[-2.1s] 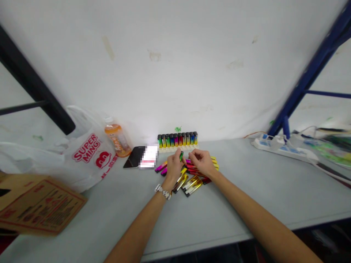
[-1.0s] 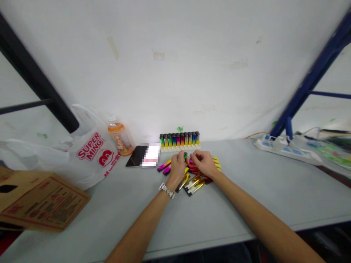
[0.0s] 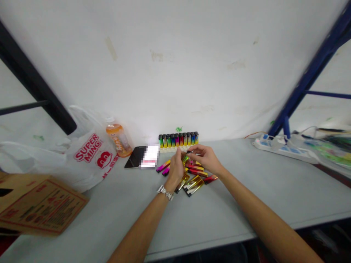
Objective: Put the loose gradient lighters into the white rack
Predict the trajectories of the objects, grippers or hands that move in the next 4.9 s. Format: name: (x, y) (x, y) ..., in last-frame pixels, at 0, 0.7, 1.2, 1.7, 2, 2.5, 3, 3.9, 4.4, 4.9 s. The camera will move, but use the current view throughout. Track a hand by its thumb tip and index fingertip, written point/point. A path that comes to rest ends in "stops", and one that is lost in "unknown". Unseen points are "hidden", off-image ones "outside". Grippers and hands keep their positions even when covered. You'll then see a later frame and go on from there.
green-to-gold gradient lighter: (185, 159) (190, 141) stops
magenta-to-gold gradient lighter: hidden (194, 161) (194, 161) (191, 161) (191, 150) (200, 155) (201, 157) (199, 156) (196, 152) (187, 149)
left hand: (179, 148)/(188, 158) (181, 150)/(186, 157) (180, 151)/(185, 157) (180, 152)/(183, 157) (180, 150)/(180, 154) (182, 151)/(184, 157) (183, 152)/(184, 159) stops
right hand: (189, 154)/(189, 151) (191, 140)/(189, 138) (193, 145)/(190, 135) (193, 163)/(194, 162) (187, 151)/(190, 151) (190, 151)/(196, 160) (192, 154)/(195, 161) (192, 154)/(194, 161) (190, 152)/(189, 152) (189, 146)/(189, 143)

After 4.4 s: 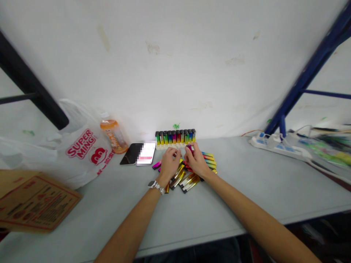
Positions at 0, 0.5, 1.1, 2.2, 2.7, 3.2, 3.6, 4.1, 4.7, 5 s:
magenta-to-gold gradient lighter: (191, 149) (183, 146) (180, 139) stops
red-to-gold gradient lighter: (191, 165) (191, 165) (191, 165) (190, 162) (181, 149) (177, 151) (176, 156) (174, 155) (177, 156) (173, 152)
left hand: (180, 151)/(181, 157) (179, 151)/(180, 158) (179, 151)/(180, 158) (176, 149)/(178, 155) (182, 149)/(182, 148) (177, 145)/(180, 152) (176, 148)/(178, 160) (168, 145)/(179, 160) (176, 148)/(178, 159) (180, 147)/(181, 152)
right hand: (186, 149)/(185, 149) (186, 143)/(185, 140) (183, 138)/(181, 138) (187, 165)/(190, 162) (181, 151)/(182, 155) (184, 153)/(185, 161) (183, 156)/(185, 164) stops

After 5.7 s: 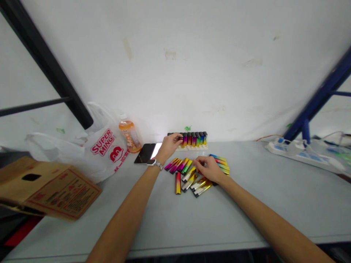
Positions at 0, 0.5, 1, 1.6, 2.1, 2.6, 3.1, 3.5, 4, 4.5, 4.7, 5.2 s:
green-to-gold gradient lighter: (186, 167) (186, 167) (186, 167) (185, 168) (190, 156) (189, 155) (189, 158) (186, 160) (185, 160) (187, 160) (188, 161) (181, 154)
left hand: (183, 142)/(185, 139) (182, 140)/(184, 138) (181, 143)/(185, 137) (172, 152)/(176, 146) (186, 155)/(184, 151) (192, 150)/(193, 151) (186, 150)/(190, 167) (185, 152)/(188, 166) (174, 150)/(189, 166) (186, 153)/(189, 166) (186, 154)/(189, 166) (187, 148)/(186, 153)
right hand: (194, 163)/(197, 171) (193, 163)/(196, 171) (194, 162)/(197, 170) (192, 169)/(185, 166) (192, 163)/(192, 161) (193, 158)/(194, 158) (197, 156)/(199, 165) (196, 158)/(198, 168) stops

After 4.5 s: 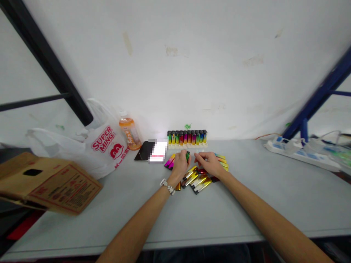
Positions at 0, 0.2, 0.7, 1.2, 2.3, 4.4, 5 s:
green-to-gold gradient lighter: (187, 156) (187, 157) (181, 151) (177, 139) stops
left hand: (186, 150)/(189, 163) (186, 150)/(189, 162) (187, 145)/(186, 149) (179, 137)/(179, 134) (177, 138)/(180, 136) (182, 159)/(187, 159) (183, 160)/(187, 160)

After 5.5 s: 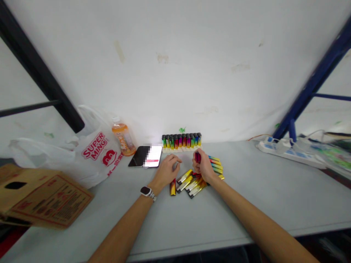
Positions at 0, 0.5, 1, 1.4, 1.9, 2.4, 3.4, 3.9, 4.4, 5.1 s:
magenta-to-gold gradient lighter: (197, 157) (197, 158) (194, 157) (184, 151) (179, 144) stops
magenta-to-gold gradient lighter: hidden hidden hidden hidden hidden (168, 164) (175, 159) (169, 155) (175, 163) (173, 162)
left hand: (178, 164)/(182, 163) (177, 165)/(182, 164) (177, 164)/(182, 164) (176, 164)/(181, 164) (172, 163)/(176, 162) (170, 163)/(166, 162) (177, 160)/(177, 159) (175, 152)/(175, 156) (180, 158)/(178, 167) (182, 157)/(177, 167)
right hand: (198, 148)/(195, 158) (196, 152)/(195, 160) (193, 149)/(189, 155) (183, 149)/(183, 146) (180, 143)/(179, 141) (181, 146)/(178, 138) (181, 162)/(181, 164) (185, 161)/(186, 167) (187, 160)/(190, 168) (187, 161)/(190, 169)

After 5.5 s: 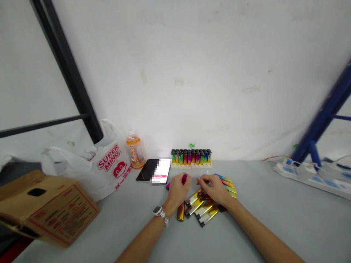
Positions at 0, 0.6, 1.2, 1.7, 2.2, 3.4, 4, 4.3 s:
magenta-to-gold gradient lighter: (184, 180) (186, 180) (182, 174) (179, 162) (178, 159) stops
magenta-to-gold gradient lighter: hidden hidden hidden (174, 182) (174, 182) (174, 182) (179, 183) (186, 183)
left hand: (190, 175)/(188, 185) (194, 176)/(189, 182) (188, 169)/(185, 173) (183, 158)/(184, 159) (181, 157)/(182, 157) (170, 162)/(179, 155) (182, 182)/(179, 183) (188, 185)/(187, 179)
right hand: (199, 180)/(201, 189) (199, 181)/(202, 190) (198, 181)/(201, 190) (198, 181)/(199, 189) (198, 182)/(198, 189) (198, 182)/(199, 190) (196, 183)/(197, 190) (194, 184)/(190, 178)

